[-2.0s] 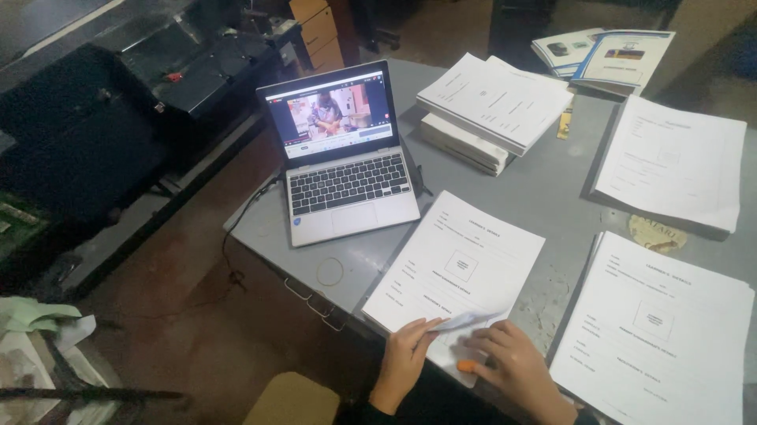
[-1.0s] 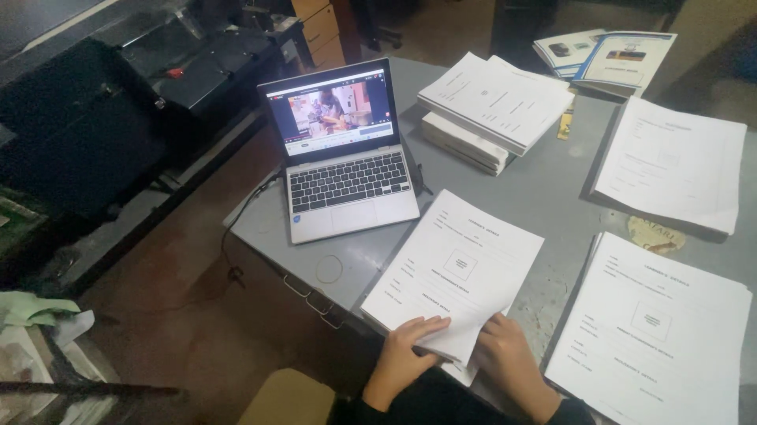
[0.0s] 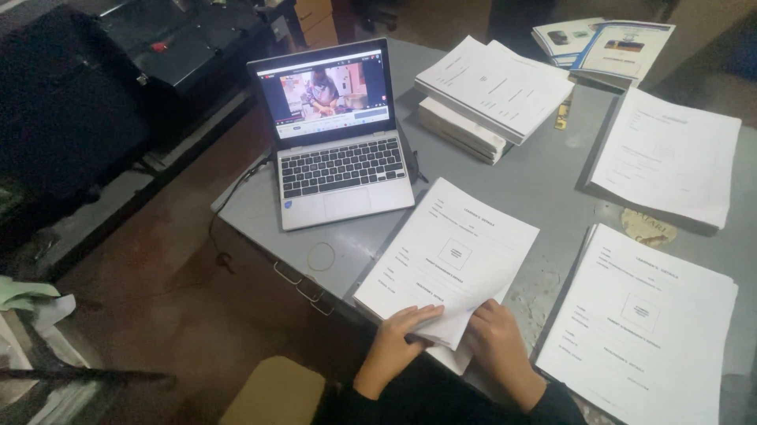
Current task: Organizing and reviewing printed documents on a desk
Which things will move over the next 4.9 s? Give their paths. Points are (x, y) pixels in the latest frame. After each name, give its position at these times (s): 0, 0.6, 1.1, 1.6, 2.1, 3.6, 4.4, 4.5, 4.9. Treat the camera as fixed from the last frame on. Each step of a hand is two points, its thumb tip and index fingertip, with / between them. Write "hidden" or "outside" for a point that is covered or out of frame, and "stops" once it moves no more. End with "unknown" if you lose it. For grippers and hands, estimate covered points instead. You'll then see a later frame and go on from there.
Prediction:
left hand: (434, 347)/(443, 312) (425, 323)/(438, 305) (427, 319)/(441, 306) (436, 335)/(442, 312) (416, 330)/(437, 307) (435, 336)/(441, 314) (410, 334)/(439, 312) (418, 337)/(441, 316) (429, 327)/(442, 314)
right hand: (461, 329)/(458, 324) (466, 350)/(464, 328) (467, 349)/(455, 323) (456, 338)/(458, 324) (462, 332)/(464, 321) (455, 332)/(457, 321) (478, 350)/(475, 345) (472, 349)/(470, 346) (458, 366)/(448, 355)

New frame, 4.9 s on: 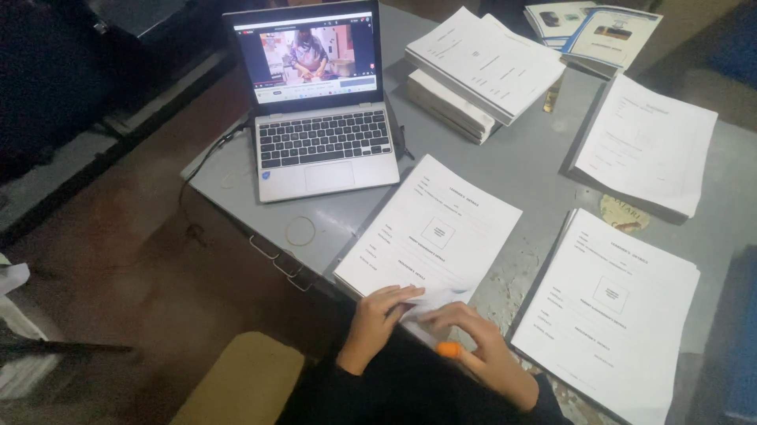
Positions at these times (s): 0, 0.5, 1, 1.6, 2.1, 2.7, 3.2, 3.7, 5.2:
left hand: (409, 304)/(423, 292) (416, 327)/(424, 295) (388, 318)/(420, 289) (406, 304)/(415, 295) (386, 321)/(423, 292) (403, 293)/(401, 296) (372, 275)/(386, 274) (387, 286)/(389, 295) (395, 287)/(382, 299)
right hand: (439, 343)/(429, 332) (443, 316)/(440, 309) (439, 307)/(438, 294) (429, 325)/(428, 308) (443, 309)/(440, 302) (467, 302)/(462, 300) (458, 312)/(453, 300) (430, 332)/(434, 312) (432, 333)/(438, 314)

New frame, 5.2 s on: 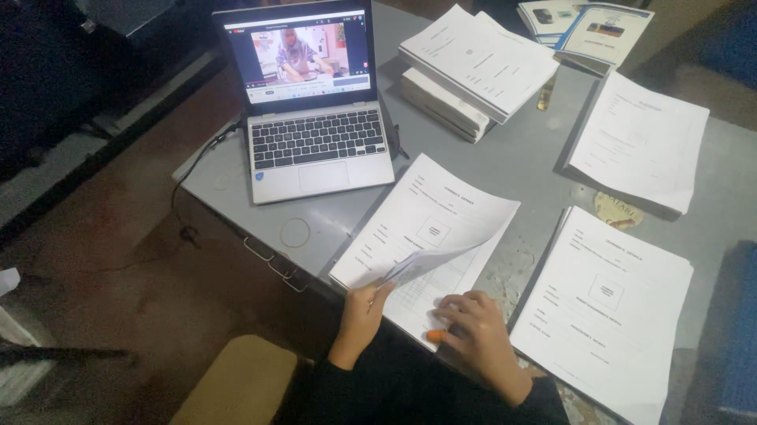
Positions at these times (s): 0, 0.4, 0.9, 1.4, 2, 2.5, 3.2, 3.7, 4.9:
left hand: (392, 286)/(378, 299) (385, 309)/(412, 280) (394, 294)/(400, 277) (429, 294)/(438, 282) (437, 302)/(449, 283) (393, 288)/(393, 283) (384, 308)/(406, 280) (393, 298)/(401, 282) (384, 285)/(373, 305)
right hand: (429, 332)/(435, 312) (431, 301)/(435, 296) (428, 334)/(435, 313) (432, 331)/(447, 289) (438, 330)/(457, 283) (434, 329)/(431, 310) (433, 301)/(433, 295) (428, 321)/(427, 310) (436, 321)/(440, 302)

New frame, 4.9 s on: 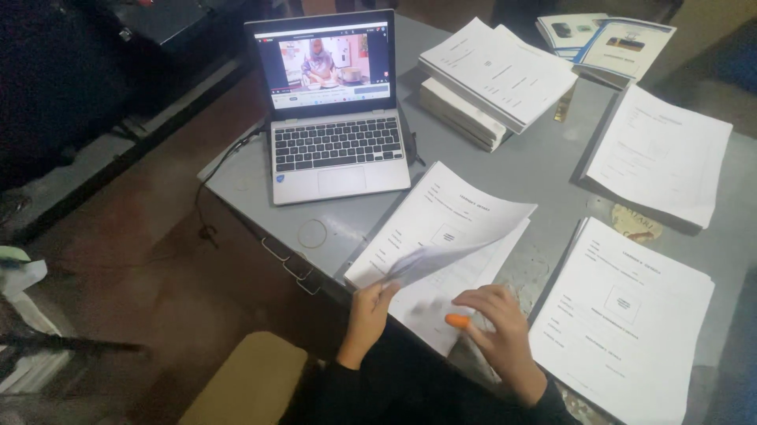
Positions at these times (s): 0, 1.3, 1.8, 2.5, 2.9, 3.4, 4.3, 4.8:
set of printed white sheets: (444, 236) (445, 240) (445, 248) (446, 245) (442, 233) (465, 251) (647, 283) (623, 317)
left hand: (398, 286)/(387, 304) (393, 298)/(404, 281) (399, 322)/(420, 288) (404, 304)/(416, 288) (395, 284)/(370, 304) (447, 333)/(464, 305) (428, 285)/(436, 273) (431, 286)/(436, 272)
right hand: (449, 321)/(453, 303) (441, 302)/(448, 296) (458, 321)/(458, 322) (442, 319)/(444, 309) (460, 307)/(464, 286) (451, 339)/(463, 304) (647, 366)/(646, 378) (631, 393)/(645, 401)

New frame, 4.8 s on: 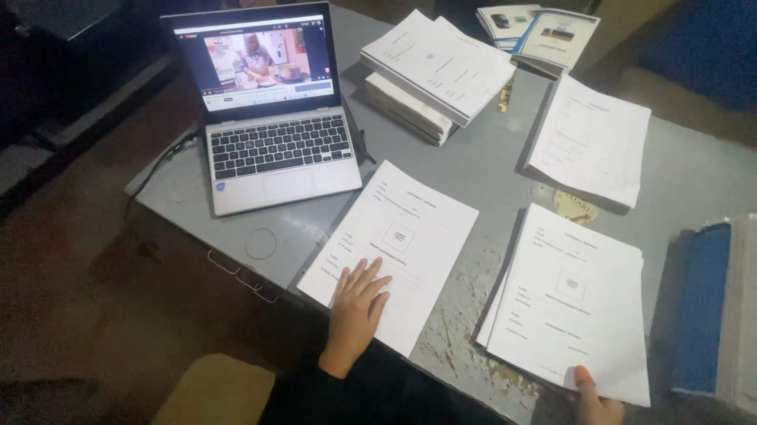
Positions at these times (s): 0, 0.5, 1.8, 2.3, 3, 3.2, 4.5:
left hand: (388, 293)/(392, 278) (386, 290)/(391, 280) (386, 285)/(395, 278) (387, 287)/(397, 279) (368, 303)/(384, 282) (374, 292)/(379, 281) (356, 319)/(389, 287)

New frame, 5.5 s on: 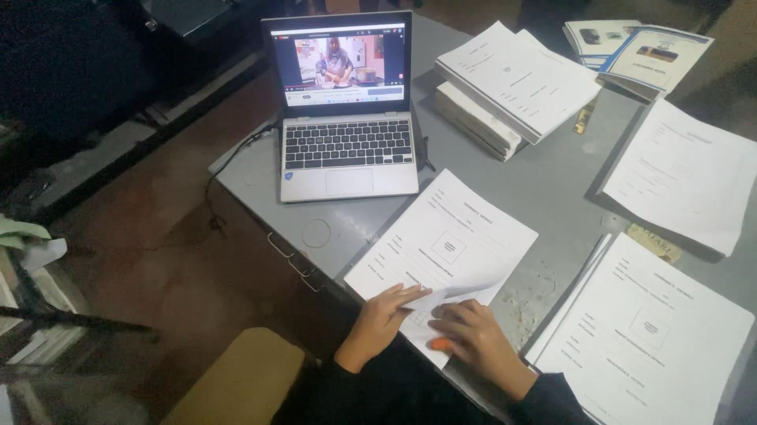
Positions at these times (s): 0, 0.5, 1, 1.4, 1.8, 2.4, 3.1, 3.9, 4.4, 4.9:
left hand: (410, 309)/(429, 291) (394, 316)/(428, 291) (405, 339)/(428, 296) (394, 309)/(423, 286) (391, 328)/(429, 301) (402, 330)/(428, 300) (417, 331)/(428, 300) (411, 341)/(430, 302) (398, 314)/(427, 293) (410, 337)/(429, 301)
right hand: (430, 349)/(431, 324) (457, 331)/(455, 317) (446, 320)/(443, 313) (428, 350)/(430, 331) (446, 325)/(447, 313) (447, 331)/(442, 309) (447, 364)/(437, 323) (443, 324)/(443, 308) (449, 344)/(453, 333) (448, 321)/(446, 309)

